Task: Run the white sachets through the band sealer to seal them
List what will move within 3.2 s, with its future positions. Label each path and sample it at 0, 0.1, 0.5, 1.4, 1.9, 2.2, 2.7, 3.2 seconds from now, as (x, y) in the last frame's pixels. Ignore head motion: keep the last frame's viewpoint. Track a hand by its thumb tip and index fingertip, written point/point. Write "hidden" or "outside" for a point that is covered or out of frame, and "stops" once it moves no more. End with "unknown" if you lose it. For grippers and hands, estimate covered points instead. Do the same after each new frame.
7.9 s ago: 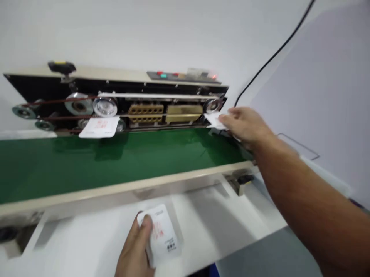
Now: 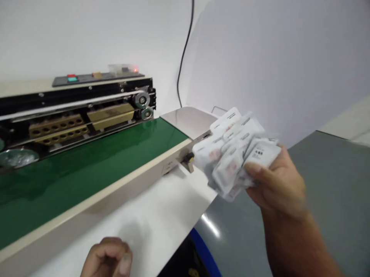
stack of white sachets: (234, 154) (202, 177) (106, 250) (81, 273) (85, 256) (95, 247) (97, 261) (101, 255)
white sachet: hidden hidden hidden hidden hidden hidden (96, 268) (107, 251)
right hand: (241, 164)/(256, 143) (208, 193)/(226, 162) (136, 242)/(110, 237) (109, 273)/(89, 240) outside/(99, 214) (112, 268)/(100, 219) (99, 266)/(112, 209) (116, 234)/(123, 229)

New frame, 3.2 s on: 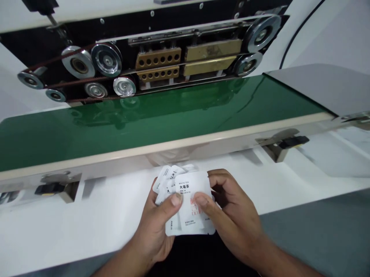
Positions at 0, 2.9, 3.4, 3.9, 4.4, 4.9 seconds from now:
stack of white sachets: (180, 200) hidden hidden (172, 208) (166, 194) (161, 193)
white sachet: (194, 202) (323, 44) (321, 30) (37, 99) stops
white sachet: hidden hidden hidden (177, 226) (172, 211) (183, 204)
right hand: (197, 192)/(203, 191) (301, 54)/(308, 46) (286, 52)/(303, 39) (236, 149)/(253, 112) (174, 203)/(178, 169) (179, 203)/(192, 166)

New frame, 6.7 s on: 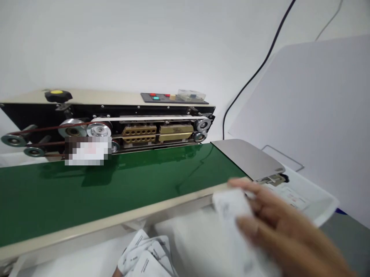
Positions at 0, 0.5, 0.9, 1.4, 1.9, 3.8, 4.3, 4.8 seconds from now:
white sachet: (238, 227) (220, 136) (207, 138) (18, 162) stops
white sachet: hidden hidden hidden outside (170, 256) (247, 174) (214, 137) (200, 142)
right hand: (233, 206)/(224, 183) (215, 129)/(214, 132) (204, 128)/(207, 130) outside/(148, 241) (174, 252)/(180, 240) (243, 167)/(235, 159) (212, 135)/(218, 134) outside/(170, 233)

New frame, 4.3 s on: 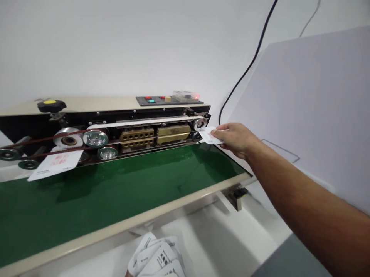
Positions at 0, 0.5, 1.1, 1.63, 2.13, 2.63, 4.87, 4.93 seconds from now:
stack of white sachets: hidden hidden (156, 267) outside outside outside outside outside
white sachet: (210, 135) (4, 199) stops
white sachet: hidden hidden (168, 262) (193, 240) (207, 241) (188, 257) (182, 151) (182, 151)
right hand: (208, 134)/(215, 132) outside/(174, 237) (174, 269)/(178, 251) (199, 240)/(200, 243) (214, 236)/(213, 230) (189, 263)/(187, 249) (186, 262)/(194, 212) outside/(181, 232)

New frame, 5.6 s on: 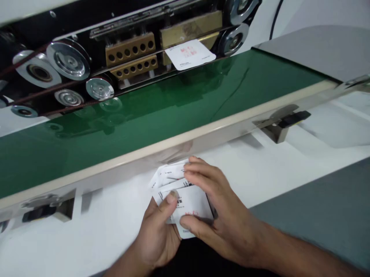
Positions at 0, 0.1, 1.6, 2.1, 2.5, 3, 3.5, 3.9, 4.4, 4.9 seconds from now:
stack of white sachets: (179, 196) (181, 194) hidden hidden (193, 199) (181, 198) (174, 193) (174, 191) hidden hidden
white sachet: (191, 206) (193, 206) (328, 18) (268, 24) (236, 38) stops
white sachet: hidden hidden hidden hidden (207, 228) (192, 217) (202, 207) (211, 194) (259, 99) (299, 19)
right hand: (188, 211)/(183, 178) (189, 203)/(202, 163) (323, 16)/(322, 4) (261, 8)/(261, 16) unknown

